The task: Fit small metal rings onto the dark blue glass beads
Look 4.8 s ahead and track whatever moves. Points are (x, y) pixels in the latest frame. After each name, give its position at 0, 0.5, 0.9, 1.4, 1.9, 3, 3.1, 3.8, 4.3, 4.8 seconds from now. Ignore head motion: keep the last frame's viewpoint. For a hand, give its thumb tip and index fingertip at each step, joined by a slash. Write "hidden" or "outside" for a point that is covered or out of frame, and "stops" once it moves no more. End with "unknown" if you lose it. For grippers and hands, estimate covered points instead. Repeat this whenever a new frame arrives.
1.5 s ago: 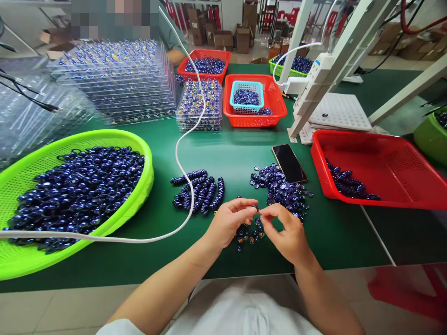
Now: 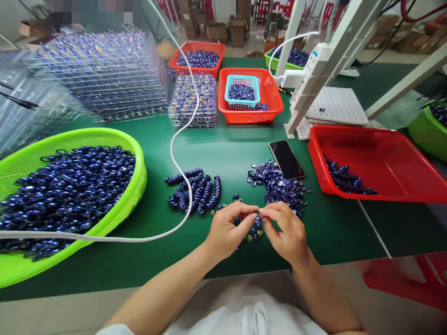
left hand: (255, 216)/(258, 212) (256, 215)/(259, 212) (256, 216)/(261, 213) (256, 212)/(257, 209) (253, 207)/(254, 204) (255, 212)/(255, 204) (254, 212)/(256, 205) (256, 219)/(264, 215) (257, 217)/(258, 210) (257, 215)/(255, 218)
right hand: (267, 218)/(259, 213) (267, 216)/(260, 212) (265, 215)/(262, 215) (275, 209)/(272, 209) (277, 209)/(274, 210) (259, 213)/(257, 208) (260, 212)/(258, 208) (261, 215)/(255, 208) (263, 212)/(256, 206) (257, 218)/(253, 212)

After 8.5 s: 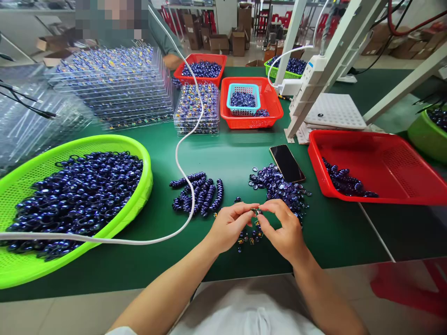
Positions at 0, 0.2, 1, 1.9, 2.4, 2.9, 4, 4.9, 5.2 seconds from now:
dark blue bead with metal fitting: (256, 212) (253, 213) (255, 219) (258, 222) (257, 222) (258, 222) (257, 218) (254, 213) (250, 217)
left hand: (255, 213)/(263, 209) (255, 214)/(263, 209) (204, 218)/(209, 216) (259, 210)/(253, 204) (252, 206)/(255, 202) (257, 214)/(257, 202) (257, 220)/(264, 213) (256, 212)/(256, 209) (254, 215)/(253, 211)
right hand: (262, 215)/(260, 212) (260, 217)/(257, 214) (262, 219)/(261, 222) (265, 223)/(263, 225) (262, 224)/(259, 226) (265, 223)/(264, 226) (261, 216)/(262, 220) (266, 213)/(264, 213) (254, 227)/(253, 219)

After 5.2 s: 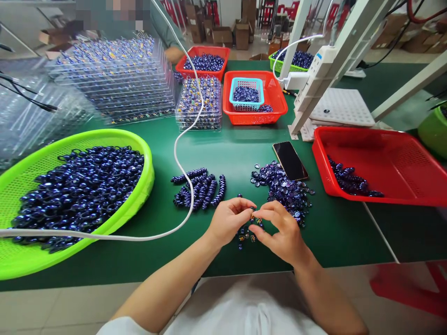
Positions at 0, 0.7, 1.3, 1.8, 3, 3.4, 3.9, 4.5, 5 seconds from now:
dark blue bead with metal fitting: (251, 215) (253, 214) (258, 212) (261, 208) (256, 217) (256, 218) (258, 212) stops
left hand: (256, 213)/(255, 209) (257, 210)/(259, 206) (261, 212)/(263, 207) (263, 213)/(263, 205) (258, 210)/(258, 206) (258, 210)/(260, 206) (257, 209)/(257, 201) (258, 214)/(261, 207) (256, 213)/(263, 209)
right hand: (256, 225)/(255, 217) (260, 218)/(254, 216) (264, 212)/(263, 216) (265, 208)/(265, 210) (262, 219)/(257, 216) (264, 224)/(260, 219) (266, 218)/(261, 213) (267, 217)/(261, 210) (269, 215)/(261, 209)

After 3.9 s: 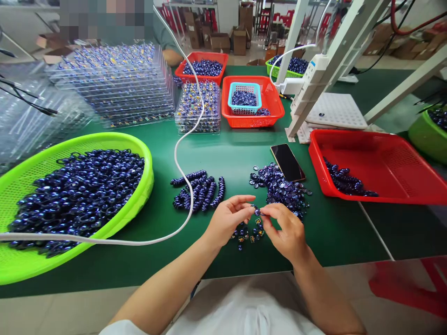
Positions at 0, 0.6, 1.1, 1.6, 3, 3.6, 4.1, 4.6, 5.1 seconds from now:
dark blue bead with metal fitting: (257, 212) (257, 215) (258, 214) (259, 214) (252, 204) (250, 200) (251, 200) (252, 201) (257, 209)
left hand: (256, 209)/(256, 202) (257, 214)/(260, 208) (255, 213)/(262, 209) (256, 213)/(260, 209) (252, 205)/(252, 202) (250, 202)/(252, 197) (251, 202)/(252, 198) (253, 204)/(254, 200) (257, 210)/(256, 203)
right hand: (265, 218)/(260, 213) (266, 217)/(260, 210) (268, 215)/(260, 209) (266, 213)/(261, 210) (270, 206)/(269, 202) (273, 200)/(271, 202) (264, 208)/(258, 208) (263, 211)/(261, 206) (262, 212)/(261, 208)

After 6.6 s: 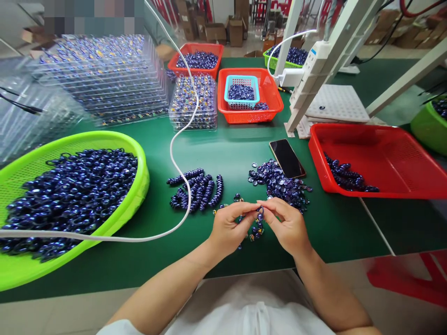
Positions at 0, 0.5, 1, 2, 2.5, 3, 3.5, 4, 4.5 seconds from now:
dark blue bead with metal fitting: (261, 211) (259, 208) (260, 211) (249, 218) hidden hidden hidden hidden hidden
dark blue bead with metal fitting: hidden hidden hidden hidden hidden hidden hidden (259, 220) (258, 211)
left hand: (258, 213)/(264, 208) (258, 209)/(260, 208) (258, 212)/(259, 205) (262, 235)/(259, 208) (98, 190)/(74, 171) (247, 221)/(254, 210) (251, 214)/(258, 204) (261, 224)/(261, 218) (258, 214)/(259, 210)
right hand: (264, 211)/(256, 205) (264, 213)/(258, 204) (261, 214)/(257, 208) (255, 223)/(247, 216) (267, 208)/(261, 204) (261, 214)/(257, 217) (259, 215)/(257, 215) (260, 218)/(260, 213) (261, 214)/(258, 210)

